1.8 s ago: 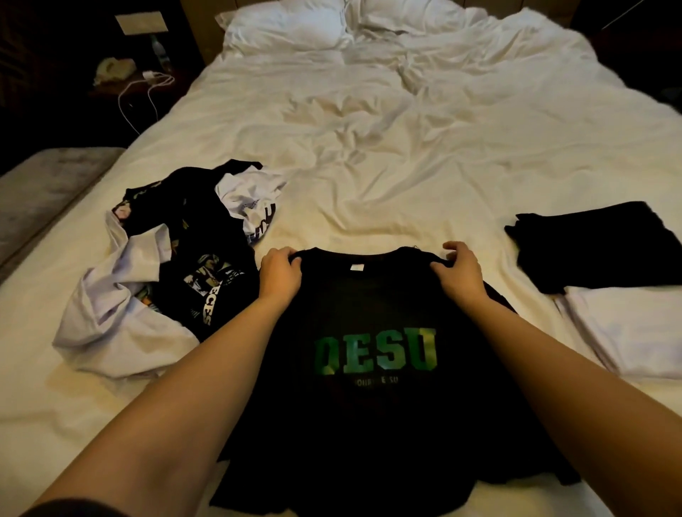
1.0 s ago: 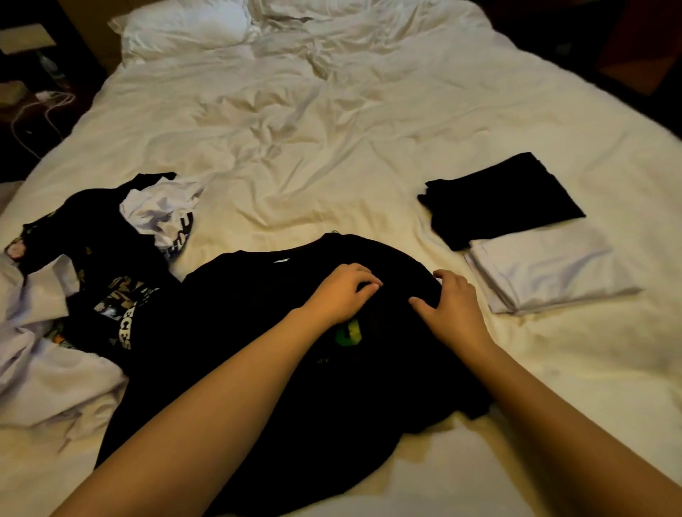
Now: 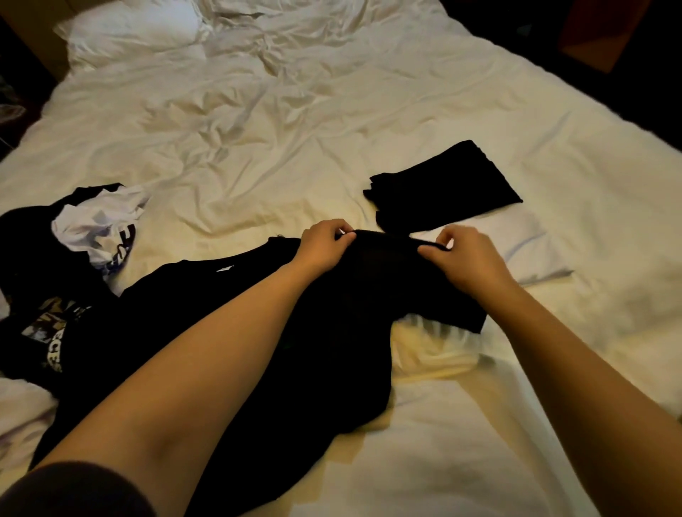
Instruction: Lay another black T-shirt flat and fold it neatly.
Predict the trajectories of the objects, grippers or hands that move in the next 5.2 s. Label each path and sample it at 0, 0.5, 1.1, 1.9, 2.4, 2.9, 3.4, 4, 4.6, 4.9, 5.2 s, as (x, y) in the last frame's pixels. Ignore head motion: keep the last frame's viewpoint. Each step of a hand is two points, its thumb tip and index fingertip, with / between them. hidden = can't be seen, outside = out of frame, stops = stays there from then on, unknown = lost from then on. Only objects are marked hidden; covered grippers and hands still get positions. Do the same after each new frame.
black T-shirt with green DESU print: (250, 368) (250, 363) (249, 365) (252, 365) (249, 365) (247, 366) (276, 359) (231, 383) (190, 398) stops
left hand: (352, 231)/(353, 236) (375, 240)/(364, 238) (378, 239)/(384, 232) (389, 221)/(397, 208) (383, 235)/(382, 235) (382, 282)/(372, 254) (255, 331)/(249, 304) (69, 414)/(73, 412) outside outside outside
right hand: (420, 244)/(440, 252) (437, 256)/(461, 272) (438, 280)/(427, 267) (435, 247)/(435, 255) (468, 230)/(484, 208) (396, 275)/(413, 236) (281, 336)/(295, 294) (92, 427)/(114, 373) (51, 421)/(69, 390) (52, 414)/(63, 407) (21, 484)/(12, 471)

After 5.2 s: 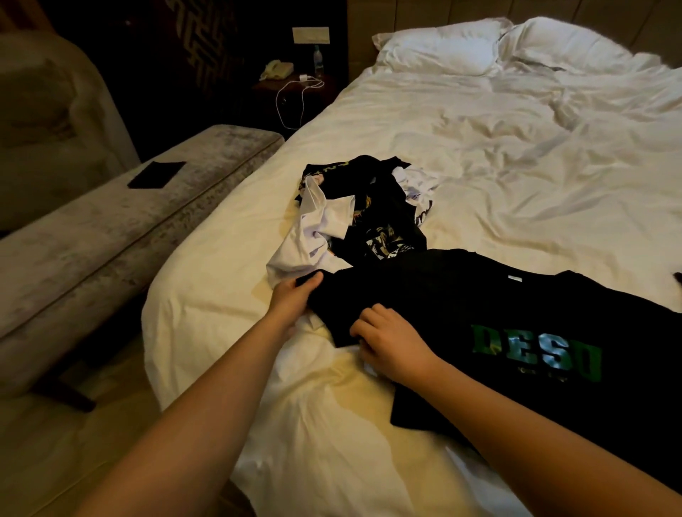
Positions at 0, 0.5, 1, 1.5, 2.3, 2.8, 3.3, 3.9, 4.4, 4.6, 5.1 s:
black T-shirt with green DESU print: (530, 368) (530, 370) (530, 372) (531, 369) (519, 359) (522, 360) (522, 360) (531, 366) (530, 346) (516, 330) (512, 324)
left hand: (322, 276)/(323, 278) (310, 281)/(312, 283) (310, 306)/(310, 305) (371, 282)/(364, 277) (367, 245)/(361, 253) (412, 294)/(405, 281) (501, 414)/(480, 400) (457, 435)/(454, 416) (453, 347)/(449, 342) (456, 305)/(449, 295) (496, 367)/(483, 351)
right hand: (361, 345)/(355, 332) (351, 351)/(351, 330) (328, 358)/(335, 352) (431, 280)/(434, 273) (457, 233)/(455, 236) (457, 292)/(465, 272) (538, 411)/(539, 385) (631, 491)/(631, 472) (637, 400)/(633, 393) (611, 341)/(613, 327) (566, 391)/(554, 360)

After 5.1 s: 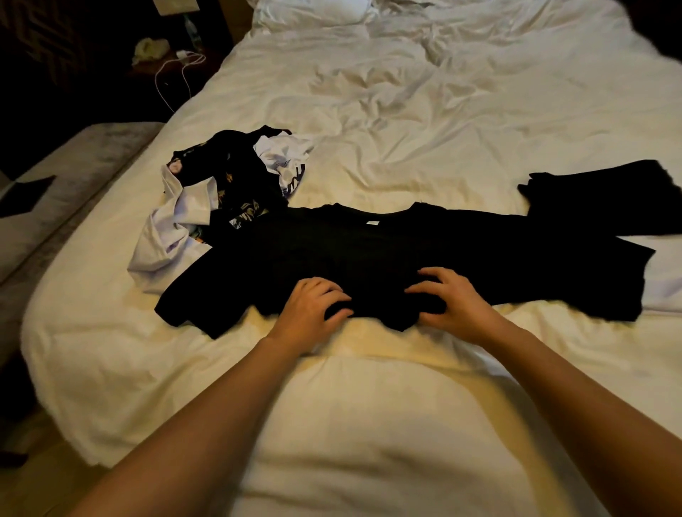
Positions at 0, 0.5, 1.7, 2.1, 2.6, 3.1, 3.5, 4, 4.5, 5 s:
black T-shirt with green DESU print: (378, 267) (383, 264) (380, 264) (377, 263) (375, 261) (377, 266) (380, 295) (374, 308) (374, 304) (388, 371)
left hand: (353, 310)/(348, 299) (347, 279)/(346, 282) (328, 266)/(327, 275) (335, 259)/(330, 264) (378, 313)/(360, 294) (356, 281)/(354, 279) (343, 313)/(329, 321) (341, 391)/(314, 379) (286, 388)/(313, 359) (302, 503)/(286, 496)
right hand: (419, 314)/(408, 290) (423, 267)/(427, 284) (423, 261)/(425, 279) (376, 310)/(386, 290) (388, 272)/(387, 276) (399, 270)/(397, 269) (420, 322)/(427, 317) (416, 390)/(420, 363) (432, 383)/(429, 369) (423, 505)/(441, 505)

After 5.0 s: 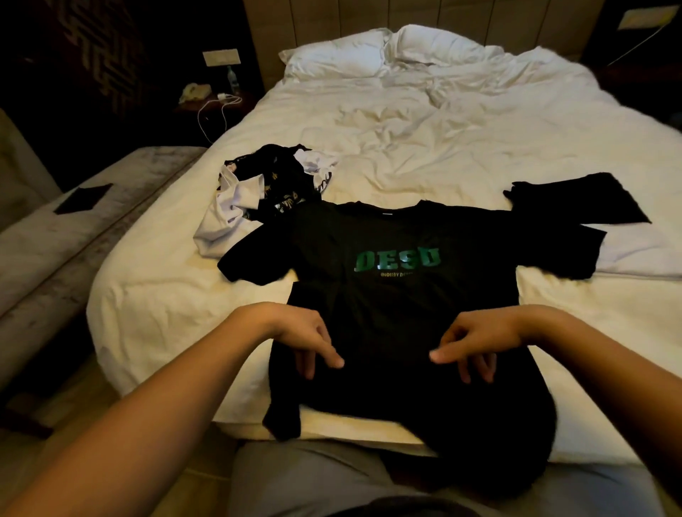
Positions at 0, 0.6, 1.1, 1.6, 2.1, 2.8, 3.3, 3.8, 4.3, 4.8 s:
black T-shirt with green DESU print: (401, 314) (402, 321) (403, 324) (394, 320) (394, 320) (384, 309) (390, 300) (404, 301) (407, 294) (395, 315)
left hand: (342, 367)/(328, 370) (344, 386)/(345, 379) (365, 388)/(366, 392) (421, 322)/(424, 304) (488, 271)/(488, 261) (554, 247)/(561, 250) (608, 248)/(579, 238) (566, 205)/(570, 206) (508, 190)/(506, 194) (436, 214)/(432, 216)
right hand: (429, 360)/(442, 371) (404, 400)/(405, 399) (397, 411)/(399, 410) (431, 310)/(434, 308) (514, 260)/(517, 260) (590, 247)/(595, 256) (573, 250)/(568, 254) (572, 236)/(574, 234) (518, 215)/(520, 213) (429, 247)/(434, 239)

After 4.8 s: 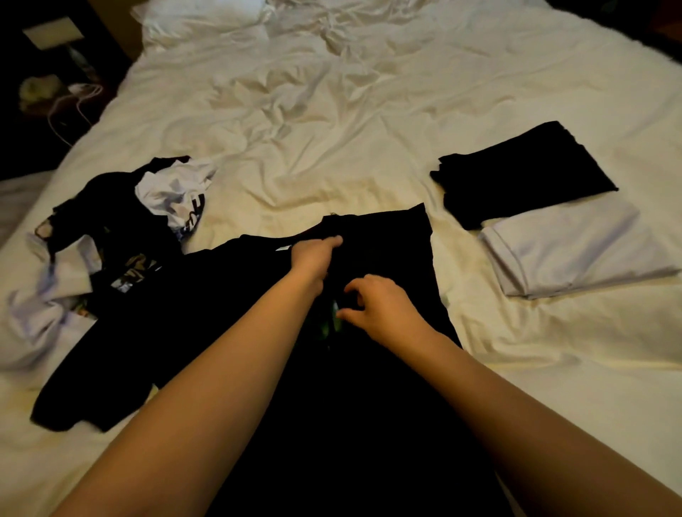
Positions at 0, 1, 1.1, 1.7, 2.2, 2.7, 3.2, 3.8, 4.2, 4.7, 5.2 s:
black T-shirt with green DESU print: (325, 378) (338, 374) (338, 374) (338, 374) (336, 369) (332, 372) (311, 384) (340, 366) stops
left hand: (342, 240)/(337, 244) (359, 277)/(345, 250) (344, 287)/(332, 259) (153, 358)/(151, 326) (78, 388)/(70, 395) (43, 382)/(45, 387) (66, 289)/(68, 285) (172, 306)/(161, 281) (159, 270)/(149, 271) (144, 273)/(145, 273) (173, 299)/(155, 289)
right hand: (334, 309)/(343, 286) (374, 269)/(388, 238) (361, 276)/(375, 243) (186, 344)/(201, 301) (110, 416)/(110, 391) (76, 430)/(94, 421) (55, 325)/(76, 321) (220, 287)/(220, 288) (255, 270)/(249, 269) (242, 288)/(250, 277) (254, 275)/(250, 285)

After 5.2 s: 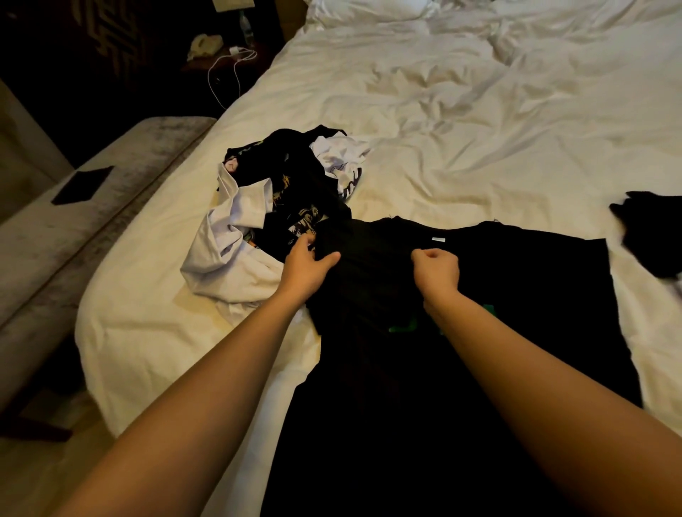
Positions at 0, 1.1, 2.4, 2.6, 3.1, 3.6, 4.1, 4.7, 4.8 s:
left hand: (339, 254)/(319, 240) (355, 245)/(335, 255) (347, 238)/(352, 234) (304, 250)/(324, 240) (330, 223)/(325, 228) (361, 231)/(346, 233) (361, 278)/(336, 279) (339, 282)/(327, 277) (351, 292)/(332, 285)
right hand: (417, 254)/(417, 263) (379, 261)/(397, 269) (382, 250)/(389, 253) (368, 307)/(376, 284) (389, 248)/(388, 258) (420, 236)/(417, 246) (432, 256)/(431, 254) (432, 258)/(440, 250) (416, 257)/(428, 242)

